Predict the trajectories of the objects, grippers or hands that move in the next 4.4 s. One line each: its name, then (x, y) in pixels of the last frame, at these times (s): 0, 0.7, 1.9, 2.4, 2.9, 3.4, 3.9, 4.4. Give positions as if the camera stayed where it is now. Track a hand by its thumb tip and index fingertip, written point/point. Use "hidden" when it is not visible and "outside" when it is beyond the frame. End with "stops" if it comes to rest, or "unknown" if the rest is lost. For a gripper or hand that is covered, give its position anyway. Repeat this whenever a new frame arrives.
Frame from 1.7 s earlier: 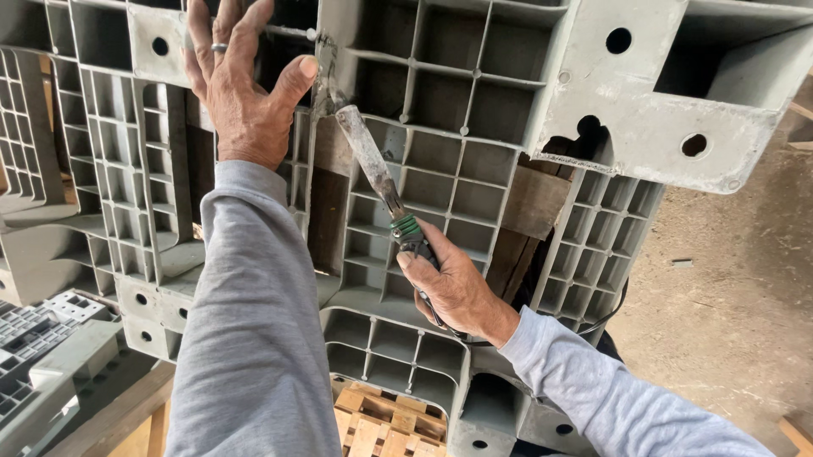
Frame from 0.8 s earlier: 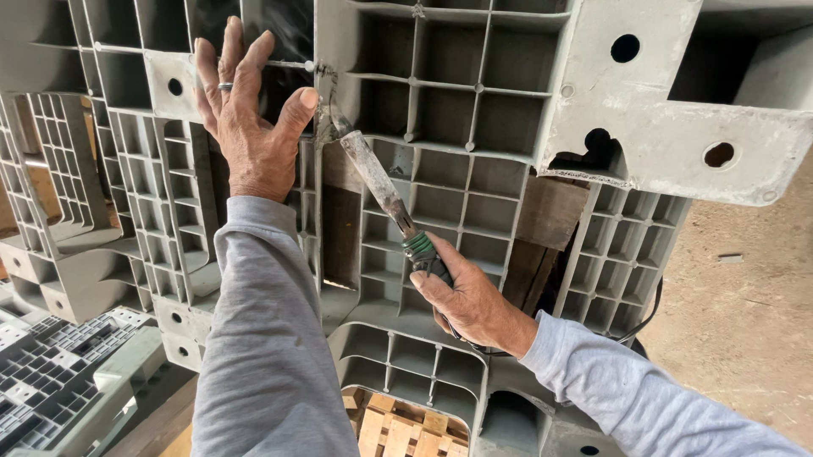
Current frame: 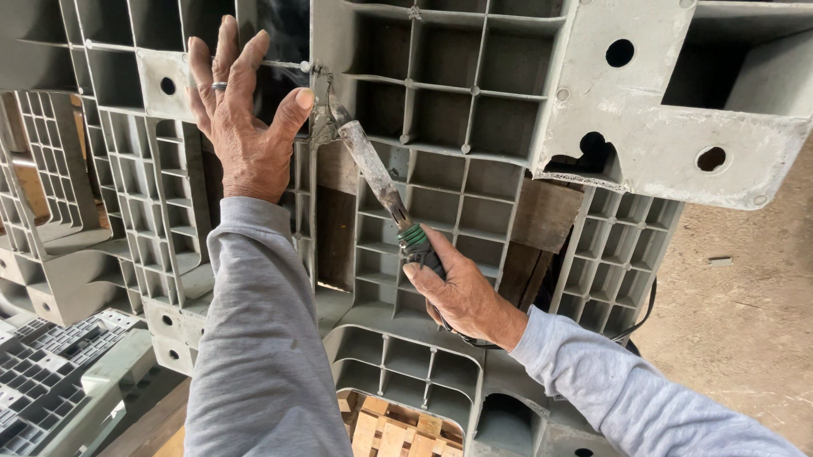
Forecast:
soldering iron with green and black handle: (401, 217) (401, 202) (398, 209) (398, 207) (404, 205) (411, 199) (407, 216) (408, 215)
right hand: (413, 271)/(404, 230) (412, 256)/(403, 216) (408, 264)/(401, 222) (409, 263)/(401, 221) (411, 258)/(406, 217) (422, 254)/(418, 207) (418, 270)/(417, 224) (418, 270)/(415, 223)

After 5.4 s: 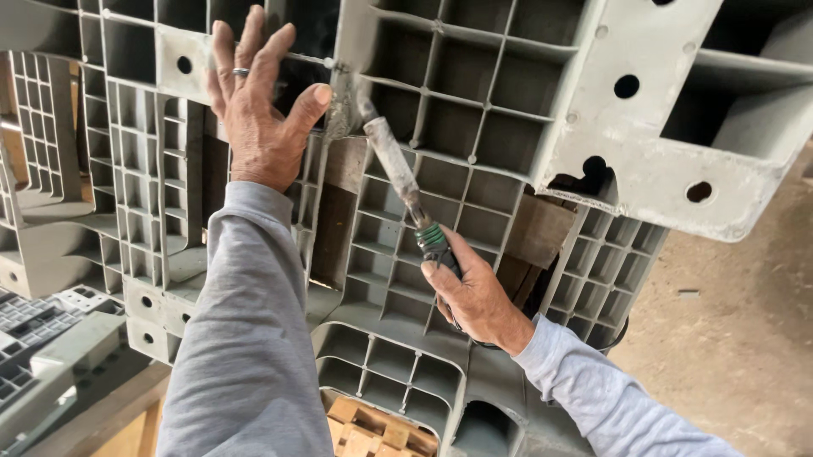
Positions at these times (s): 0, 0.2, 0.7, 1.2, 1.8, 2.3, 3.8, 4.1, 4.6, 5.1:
soldering iron with green and black handle: (419, 215) (411, 207) (399, 216) (412, 215) (433, 194) (447, 190) (456, 184) (453, 188) (416, 203) (411, 204)
left hand: (337, 96)/(293, 35) (337, 96)/(297, 35) (341, 101)/(301, 40) (340, 110)/(302, 49) (340, 114)/(301, 47) (341, 111)/(299, 48) (350, 115)/(312, 57) (345, 113)/(308, 54) (328, 108)/(285, 47) (316, 105)/(272, 45)
right hand: (427, 268)/(422, 230) (418, 261)/(413, 222) (404, 272)/(399, 228) (412, 267)/(418, 222) (437, 249)/(445, 201) (455, 237)/(461, 185) (465, 232)/(473, 178) (458, 233)/(467, 182) (420, 254)/(431, 208) (417, 254)/(420, 208)

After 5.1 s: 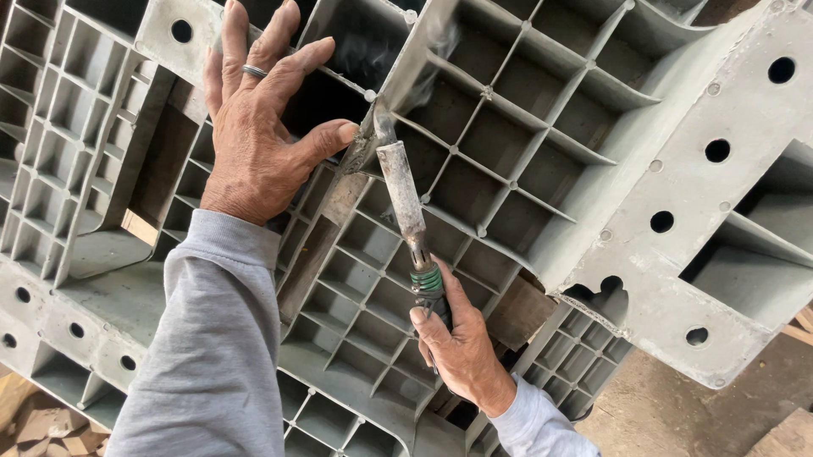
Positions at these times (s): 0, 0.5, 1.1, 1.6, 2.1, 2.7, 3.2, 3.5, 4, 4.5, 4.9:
right hand: (416, 313)/(425, 259) (418, 310)/(425, 256) (413, 311)/(420, 258) (412, 312)/(420, 258) (413, 312)/(421, 258) (413, 313)/(417, 258) (412, 313)/(416, 258) (412, 315)/(417, 259) (413, 316)/(417, 262) (411, 306)/(413, 259) (402, 308)/(408, 258)

